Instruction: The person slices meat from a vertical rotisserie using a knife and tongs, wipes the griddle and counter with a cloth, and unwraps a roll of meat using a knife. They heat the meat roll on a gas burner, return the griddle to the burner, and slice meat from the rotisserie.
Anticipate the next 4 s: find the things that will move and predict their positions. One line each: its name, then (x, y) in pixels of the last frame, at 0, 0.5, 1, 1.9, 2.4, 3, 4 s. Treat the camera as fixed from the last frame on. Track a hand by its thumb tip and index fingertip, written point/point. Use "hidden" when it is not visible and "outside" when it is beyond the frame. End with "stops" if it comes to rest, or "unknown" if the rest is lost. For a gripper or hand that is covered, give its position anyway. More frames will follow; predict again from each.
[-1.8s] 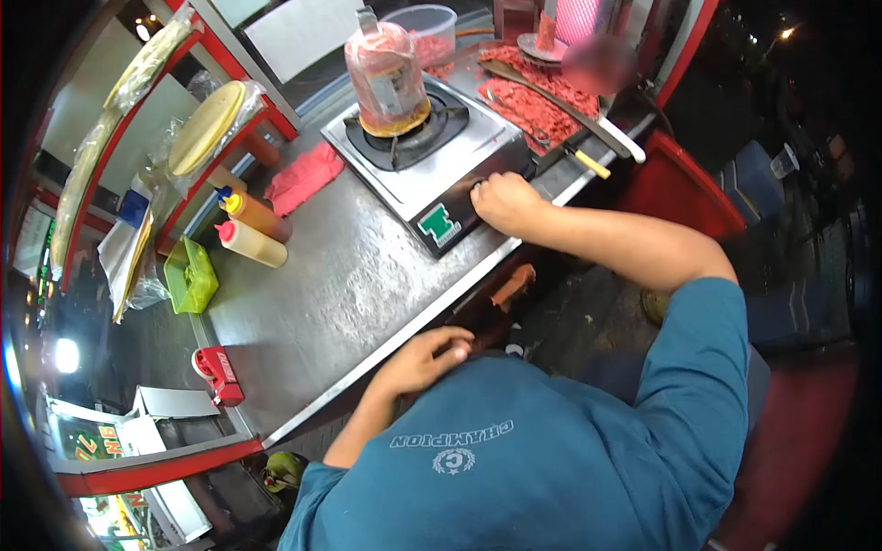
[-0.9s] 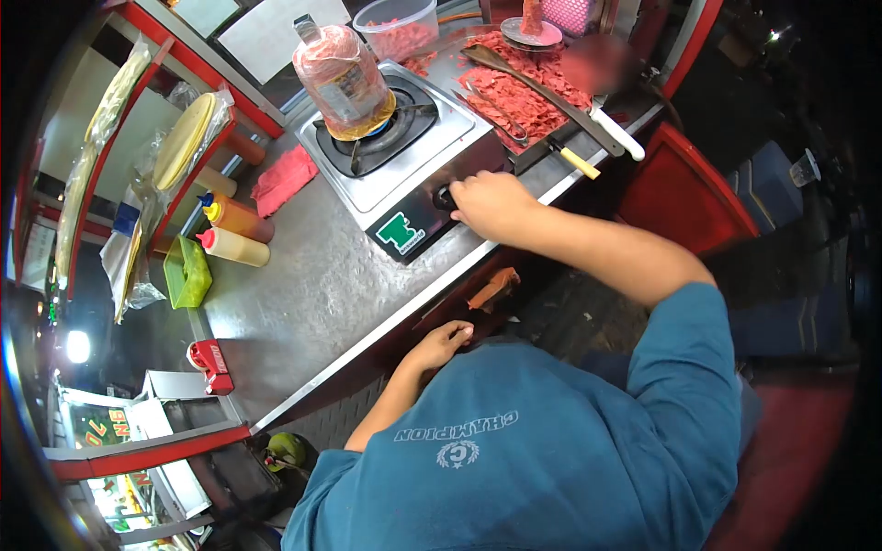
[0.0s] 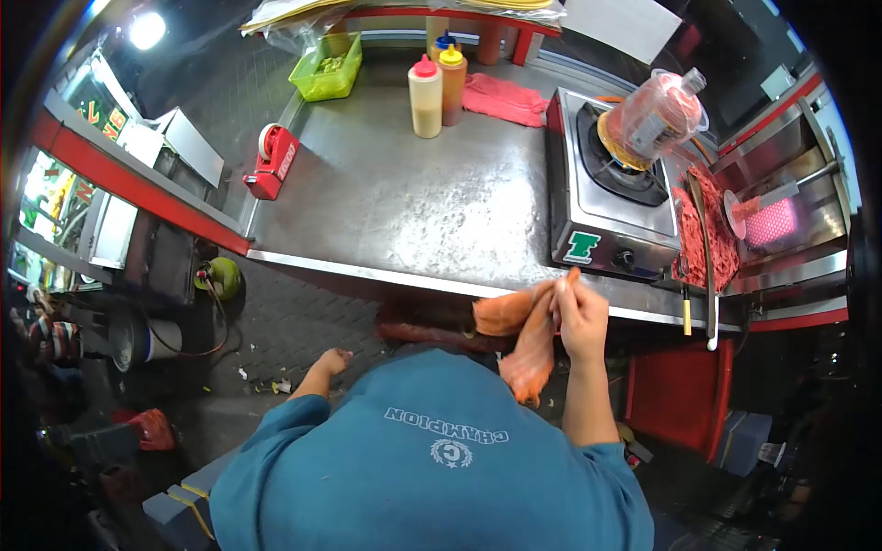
orange cloth: (524, 335) (424, 198) (342, 256) (560, 334) (553, 341) (554, 339) (545, 336)
left hand: (352, 353)/(350, 355) (323, 354)/(325, 359) (364, 340)/(364, 338) (517, 339)/(515, 335) (548, 351)/(548, 331) (547, 353)/(555, 328) (429, 358)/(426, 352)
right hand: (560, 280)/(555, 307) (408, 187)/(446, 158) (358, 285)/(349, 242) (551, 347)/(560, 335) (564, 353)/(570, 332) (546, 357)/(557, 338) (658, 366)/(659, 363)

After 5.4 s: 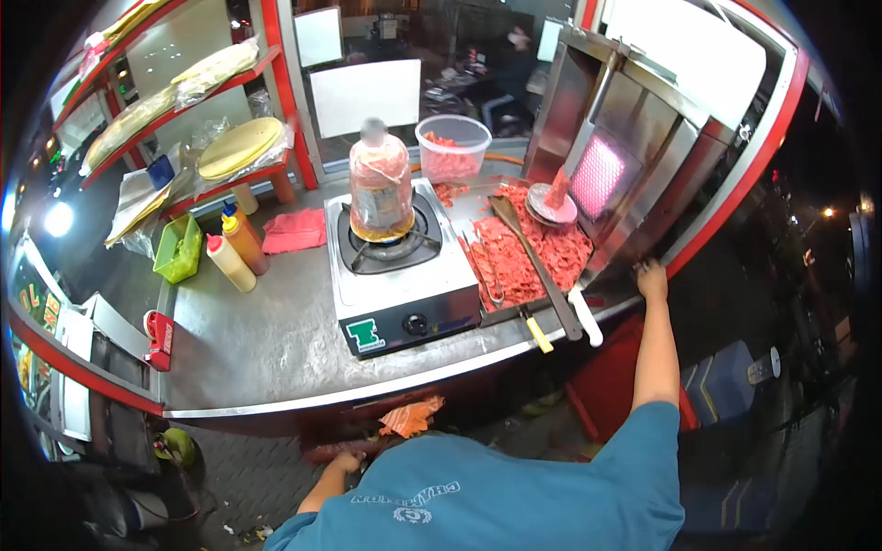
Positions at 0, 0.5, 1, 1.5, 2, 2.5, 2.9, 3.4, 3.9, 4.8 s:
left hand: (366, 455)/(362, 455) (359, 471)/(356, 472) (385, 446)/(382, 445) (392, 464)/(390, 465) (377, 462)/(373, 466) (335, 472)/(334, 477) (329, 519)/(332, 525) (348, 505)/(349, 508) (359, 524)/(358, 524) (357, 513)/(358, 515)
right hand: (637, 262)/(648, 255) (643, 264)/(648, 268) (641, 262)/(650, 263) (640, 261)/(648, 266) (632, 274)/(641, 258) (323, 483)/(316, 486) (284, 527)/(289, 534) (298, 532)/(308, 538) (298, 539)/(307, 547) (304, 541)/(309, 547)

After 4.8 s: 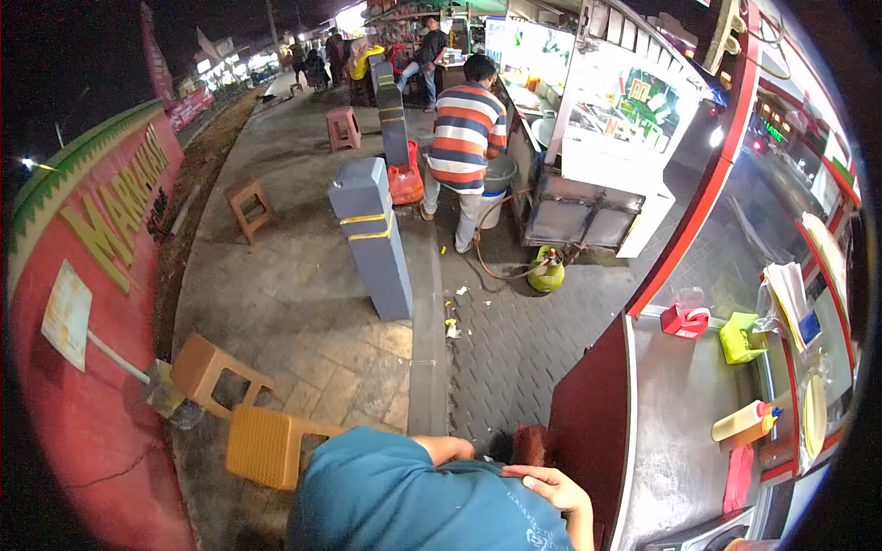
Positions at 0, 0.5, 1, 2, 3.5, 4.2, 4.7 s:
left hand: (473, 467)/(468, 464) (461, 464)/(462, 462) (452, 450)/(448, 450) (531, 453)/(528, 450) (505, 446)/(505, 442) (520, 466)/(519, 463) (739, 544)/(749, 538)
right hand: (525, 479)/(508, 470) (685, 405)/(668, 398) (803, 468)/(803, 468) unknown

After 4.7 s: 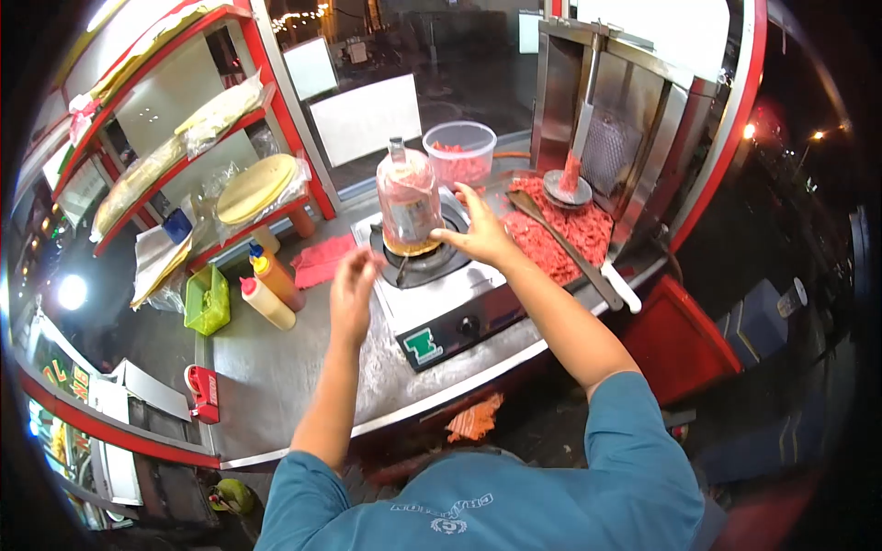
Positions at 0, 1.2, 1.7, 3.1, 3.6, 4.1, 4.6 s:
plastic-wrapped meat roll: (409, 202) (312, 267) (320, 247) stops
left hand: (373, 270)/(368, 249) (307, 270)/(288, 236) (330, 252)/(288, 235) (467, 450)/(473, 439) (536, 443)/(539, 432) (490, 483)/(498, 472) (455, 489)/(467, 487)
right hand: (434, 235)/(460, 185) (300, 273)/(313, 233) (325, 276)/(329, 256) (503, 442)/(505, 446) (537, 509)/(533, 509) (557, 541)/(570, 530) (553, 537)/(557, 534)

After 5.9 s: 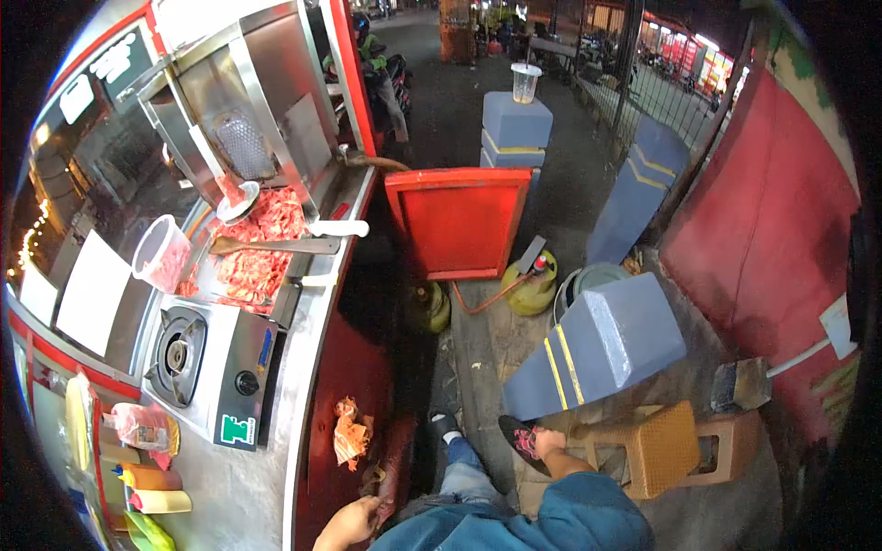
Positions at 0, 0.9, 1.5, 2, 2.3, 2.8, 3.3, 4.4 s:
round black griddle: (524, 442) (398, 462) (120, 355) (102, 345) (115, 343) (167, 344) (193, 356) (168, 349)
red and black checked cloth: (529, 441) (442, 452) (61, 358) hidden (46, 342) (99, 329) (130, 340) (175, 355)
left hand: (378, 518)/(387, 502) (372, 530)/(379, 517) (365, 548)/(366, 545) (420, 540)/(420, 537) outside (479, 547)/(469, 546) (487, 533)/(482, 535) outside/(349, 547)
right hand: (539, 439)/(541, 441) (486, 431)/(482, 431) (80, 218)/(58, 209) (62, 249)/(43, 260) (59, 273)/(50, 284) (97, 308)/(88, 313) (128, 323)/(125, 329) (217, 350)/(210, 345)

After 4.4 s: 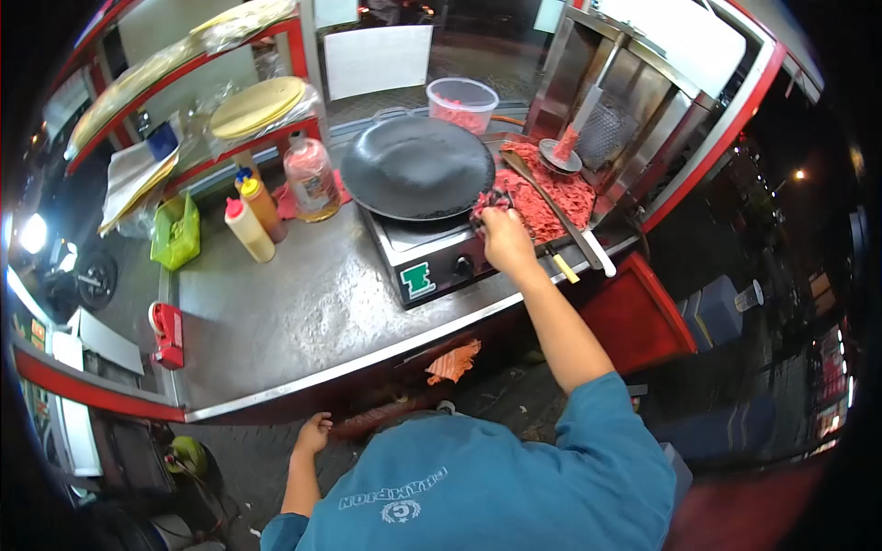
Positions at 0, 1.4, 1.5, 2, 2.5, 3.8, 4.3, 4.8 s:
red and black checked cloth: (491, 207) (510, 319) (578, 334) (676, 313) (670, 308) (668, 315) stops
long wooden spatula: (553, 208) (553, 208) (553, 208) (553, 208) (553, 208) (504, 229) (459, 236) (461, 230)
yellow-handled knife: (558, 259) (558, 259) (558, 259) (558, 259) (558, 259) (558, 259) (599, 297) (547, 260)
left hand: (324, 426)/(328, 415) (329, 472)/(325, 470) (319, 460)/(320, 461) (389, 411)/(390, 407) (516, 355)/(506, 351) (543, 294)/(519, 261) (477, 319)/(458, 278) (490, 331)/(466, 290)
right hand: (486, 230)/(483, 219) (517, 323)/(522, 315) (576, 336)/(586, 332) (701, 300)/(697, 311) (684, 302)/(681, 309) (560, 273)/(561, 256) (619, 316)/(612, 301) (580, 257)/(580, 250)

